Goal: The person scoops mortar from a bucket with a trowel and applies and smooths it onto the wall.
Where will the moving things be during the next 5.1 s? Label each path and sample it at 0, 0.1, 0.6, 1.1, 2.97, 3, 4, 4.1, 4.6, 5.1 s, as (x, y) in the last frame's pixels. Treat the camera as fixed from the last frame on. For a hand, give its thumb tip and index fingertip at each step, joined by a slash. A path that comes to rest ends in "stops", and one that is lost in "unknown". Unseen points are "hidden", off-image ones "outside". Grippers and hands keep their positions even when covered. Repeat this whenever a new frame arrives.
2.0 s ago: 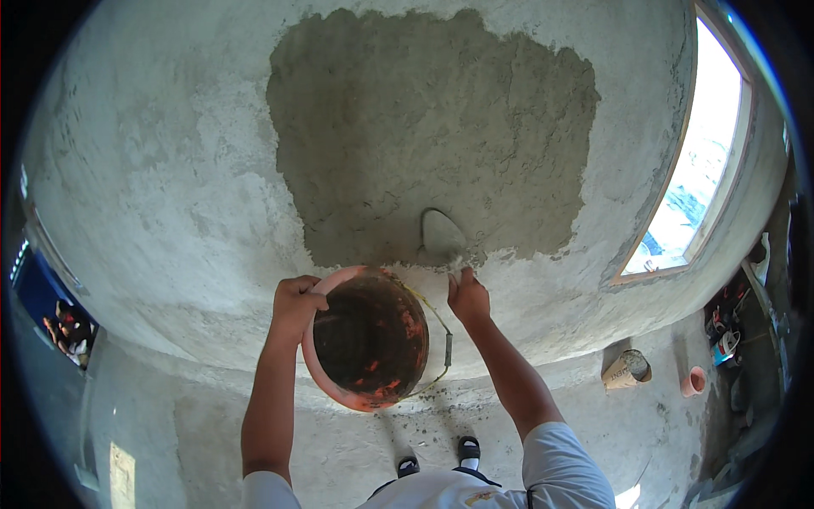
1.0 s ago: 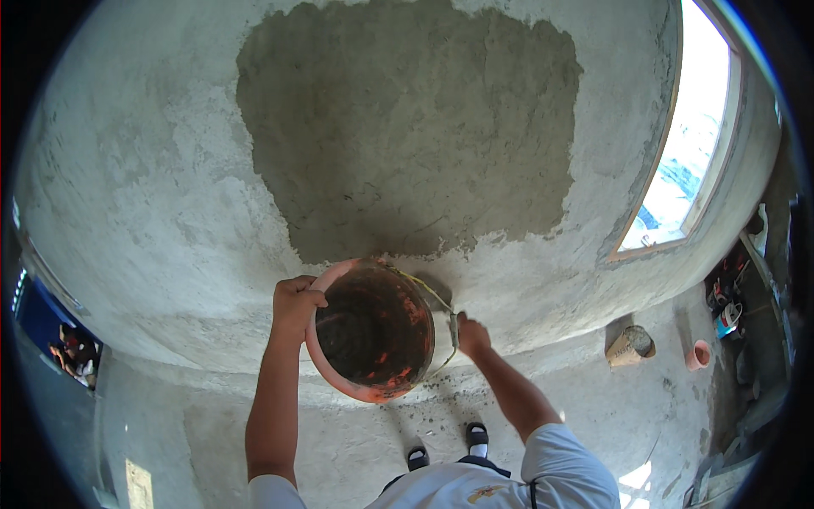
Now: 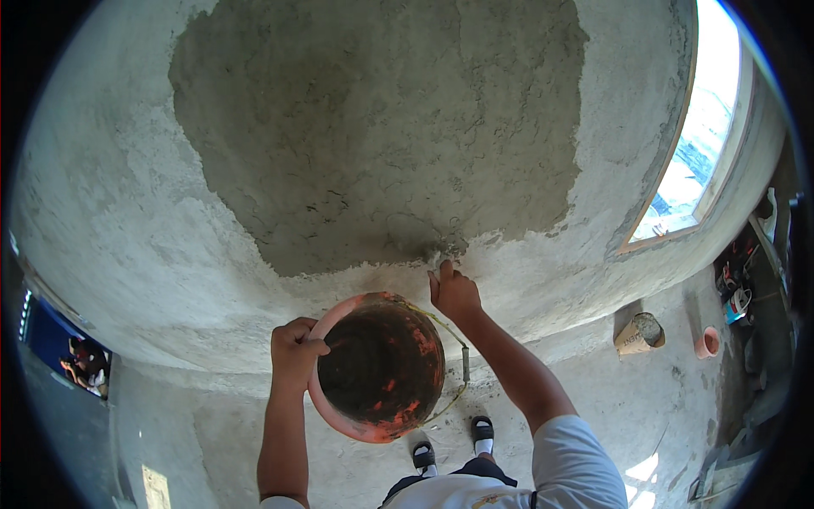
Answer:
orange plastic mortar bucket with wire handle: (376, 368) (379, 362) (390, 380) (348, 405) (327, 449) (328, 449) (316, 428) (317, 427) (331, 429) (336, 412)
metal masonry trowel: (426, 248) (423, 239) (417, 265) (406, 312) (426, 224) (427, 224) (463, 178) (459, 195) (456, 226) (457, 254)
left hand: (322, 348)/(323, 334) (329, 346)/(329, 332) (335, 363)/(336, 347) (301, 396)/(294, 388) (277, 446)/(270, 439) (277, 446)/(270, 439) (268, 429)/(263, 424) (269, 429)/(264, 425) (283, 435)/(278, 431) (288, 428)/(279, 432)
right hand: (431, 275)/(445, 269) (430, 277)/(444, 269) (444, 301)/(457, 292) (427, 331)/(438, 325) (478, 232)/(479, 227) (480, 229)/(481, 224) (505, 201)/(525, 188) (505, 222)/(522, 205) (495, 232)/(507, 221) (499, 271)/(509, 261)

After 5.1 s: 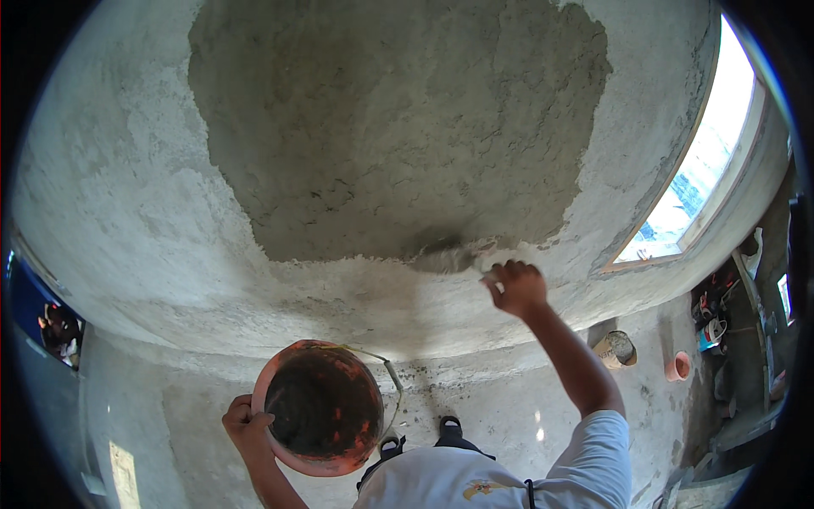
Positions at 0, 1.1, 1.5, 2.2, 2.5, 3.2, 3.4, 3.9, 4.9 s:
orange plastic mortar bucket with wire handle: (318, 407) (372, 362) (399, 386) (485, 417) (483, 425) (460, 401) (452, 397) (425, 408) (360, 384)
metal masonry trowel: (449, 260) (500, 400) (417, 415) (475, 407) (450, 418) (447, 382) (415, 410) (430, 421) (443, 374)
left hand: (269, 421)/(259, 424) (327, 357)/(323, 352) (361, 370)/(355, 368) (456, 436)/(454, 431) (461, 424)/(454, 421) (423, 397)/(412, 398) (419, 388)/(409, 387) (375, 392)/(368, 390) (316, 380)/(311, 379)
right hand: (488, 280)/(498, 271) (490, 439)/(495, 431) (433, 440)/(429, 442) (480, 414)/(472, 427) (459, 428)/(458, 425) (461, 394)/(462, 400) (431, 410)/(430, 410) (457, 415)/(459, 412) (462, 400)/(458, 413)

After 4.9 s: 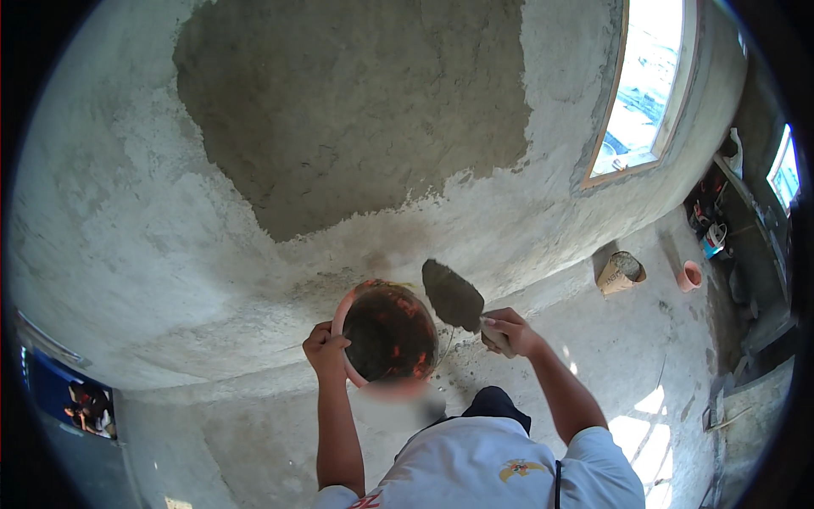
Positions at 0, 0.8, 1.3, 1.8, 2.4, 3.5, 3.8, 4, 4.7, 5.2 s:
orange plastic mortar bucket with wire handle: (385, 336) (385, 364) (392, 346) (392, 305) (385, 308) (378, 322) (386, 315) (381, 323) (381, 320) (383, 332)
metal masonry trowel: (459, 302) (423, 233) (428, 203) (428, 197) (432, 197) (422, 215) (416, 238) (435, 229) (451, 221) (436, 248)
left hand: (344, 342)/(339, 343) (349, 380)/(344, 383) (354, 362)/(349, 365) (349, 298)/(344, 289) (332, 300)/(328, 289) (321, 327)/(312, 330) (330, 323)/(320, 326) (326, 328)/(318, 330) (324, 330)/(314, 333) (328, 343)/(317, 344)
right hand: (484, 322)/(484, 338) (447, 262)/(446, 248) (454, 226)/(461, 218) (450, 223)/(460, 218) (441, 226)/(452, 226) (442, 243)/(453, 238) (441, 261)/(448, 254) (448, 257)/(458, 255) (449, 254)/(457, 258) (444, 276)/(453, 277)

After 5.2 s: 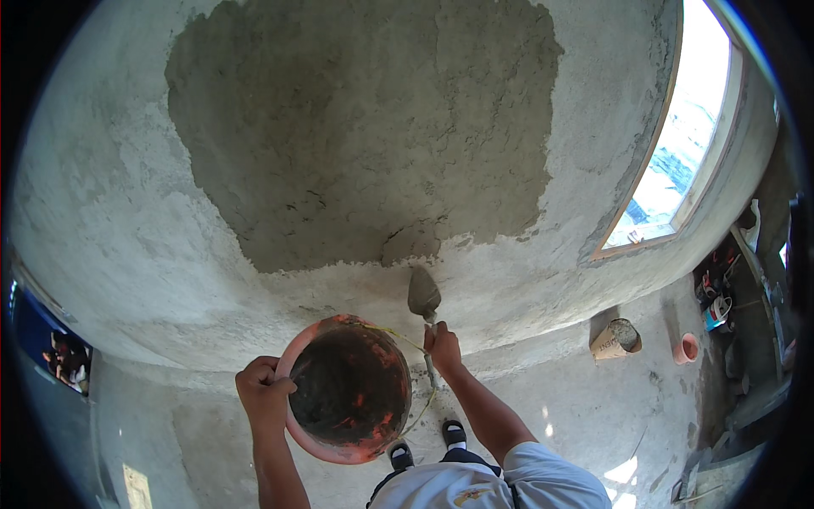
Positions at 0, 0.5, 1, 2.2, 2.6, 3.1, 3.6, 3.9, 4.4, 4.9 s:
orange plastic mortar bucket with wire handle: (345, 389) (352, 382) (361, 366) (360, 348) (363, 350) (377, 346) (384, 356) (403, 371) (392, 390) (386, 363)
metal masonry trowel: (425, 299) (434, 286) (482, 296) (385, 398) (405, 417) (411, 382) (456, 374) (440, 406) (429, 429) (463, 313)
left hand: (289, 389)/(278, 388) (298, 378)/(288, 379) (308, 357)/(306, 346) (331, 342)/(330, 340) (332, 343)/(332, 338) (341, 348)/(338, 340) (354, 359)/(347, 366) (387, 369)/(386, 373) (394, 381)/(395, 381) (353, 364)/(349, 359)
right hand: (428, 330)/(437, 332) (436, 314)/(449, 317) (490, 342)/(492, 335) (387, 450)/(397, 424) (410, 468)/(417, 441) (433, 422)/(415, 432) (473, 423)/(480, 414) (463, 445)/(471, 442) (451, 444)/(461, 457) (485, 379)/(479, 374)

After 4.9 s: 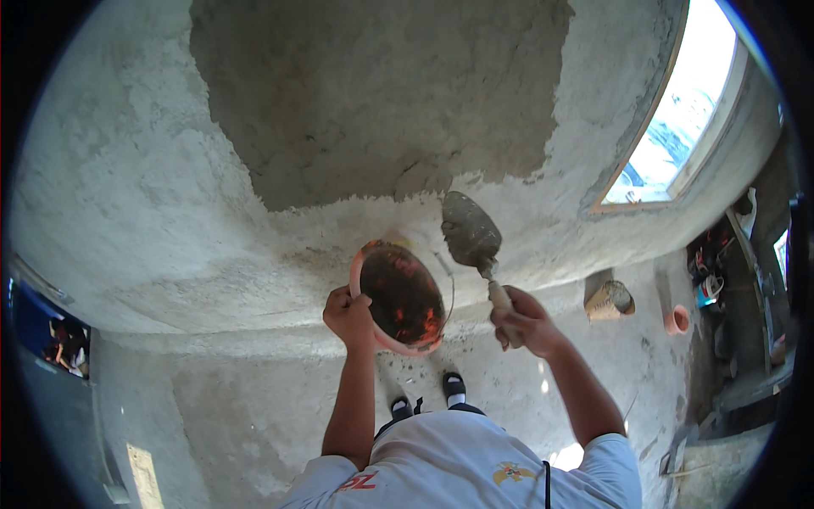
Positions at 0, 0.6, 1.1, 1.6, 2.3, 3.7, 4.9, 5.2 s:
orange plastic mortar bucket with wire handle: (397, 298) (387, 336) (384, 330) (401, 327) (449, 306) (360, 352) (385, 327) (379, 327)
metal masonry trowel: (476, 242) (491, 235) (506, 300) (452, 316) (463, 326) (431, 242) (424, 194) (414, 206)
left hand: (363, 300)/(359, 295) (352, 341)/(348, 336) (346, 341)/(343, 336) (369, 323)/(367, 321) (436, 285)/(434, 289) (323, 364)/(318, 366) (347, 330)/(342, 332) (344, 334)/(339, 337)
right hand: (499, 308)/(492, 305) (470, 255)/(476, 256) (502, 338)/(503, 338) (483, 346)/(491, 334) (479, 338)/(489, 342) (445, 269)/(455, 265) (444, 229)/(457, 222) (437, 234)/(450, 227)

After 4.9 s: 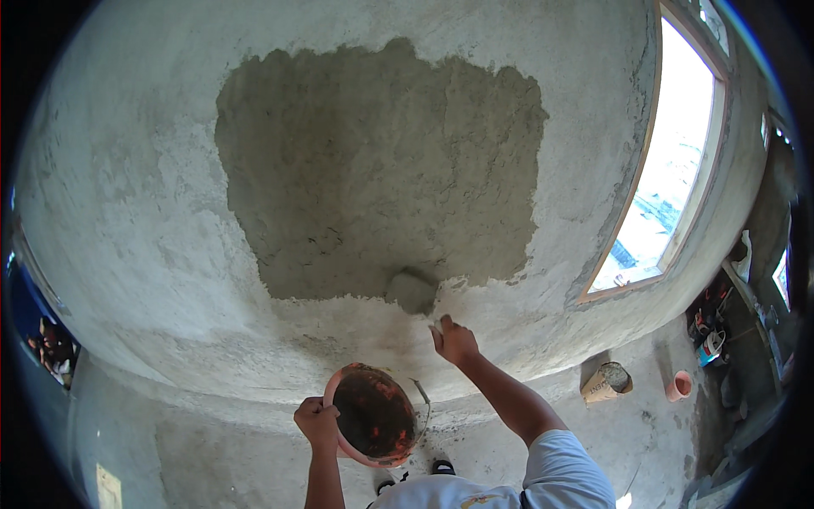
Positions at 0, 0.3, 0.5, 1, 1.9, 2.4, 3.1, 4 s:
orange plastic mortar bucket with wire handle: (370, 415) (365, 414) (364, 420) (363, 427) (363, 430) (371, 425) (385, 422) (364, 429)
metal masonry trowel: (415, 296) (406, 307) (403, 308) (411, 332) (443, 302) (443, 287) (425, 338) (409, 292)
left hand: (334, 413)/(330, 415) (331, 417)/(327, 419) (328, 422)/(324, 423) (329, 428)/(325, 429) (323, 429)/(318, 430) (331, 430)/(326, 432) (345, 427)/(339, 428) (329, 427)/(324, 429)
right hand: (432, 329)/(445, 323) (425, 334)/(438, 327) (422, 338)/(435, 332) (430, 358)/(442, 353) (446, 330)/(457, 328) (444, 318)/(455, 316) (445, 358)/(455, 353) (424, 328)/(434, 318)

